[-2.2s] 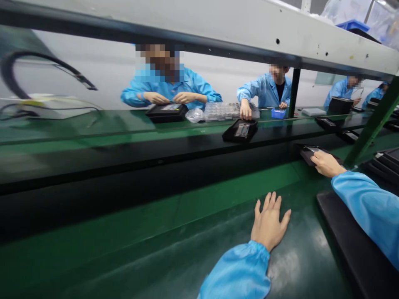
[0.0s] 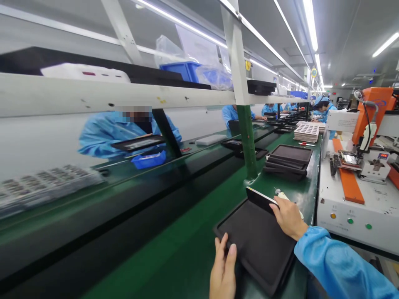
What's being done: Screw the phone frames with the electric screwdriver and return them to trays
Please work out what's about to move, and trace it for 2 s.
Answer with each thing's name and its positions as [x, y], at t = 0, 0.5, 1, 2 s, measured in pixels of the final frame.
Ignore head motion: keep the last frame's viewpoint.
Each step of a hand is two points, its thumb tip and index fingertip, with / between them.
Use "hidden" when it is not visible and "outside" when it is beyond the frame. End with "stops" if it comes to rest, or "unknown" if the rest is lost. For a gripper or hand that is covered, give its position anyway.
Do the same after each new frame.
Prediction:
phone frame with yellow tab: [262, 199] [225, 229] [235, 229] [240, 239]
right hand: [272, 206]/[271, 201] [245, 247]/[243, 244] [252, 258]/[244, 258] [258, 241]/[259, 245]

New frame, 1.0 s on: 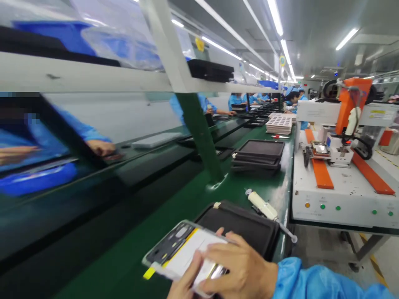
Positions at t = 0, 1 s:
phone frame with yellow tab: [186, 256] [195, 266]
right hand: [213, 285]/[201, 288] [220, 263]/[225, 263]

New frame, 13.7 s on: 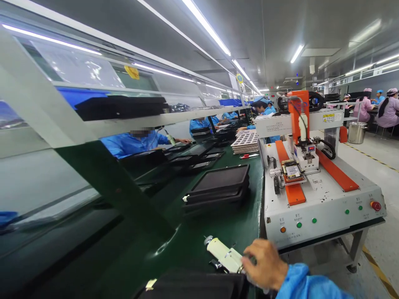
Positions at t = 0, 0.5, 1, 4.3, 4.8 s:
phone frame with white battery: [292, 170] [293, 179] [294, 173] hidden hidden
right hand: [247, 255]/[246, 255] [291, 185]/[295, 184] [301, 175]/[303, 180] [305, 146]/[312, 147] [303, 147]/[311, 148]

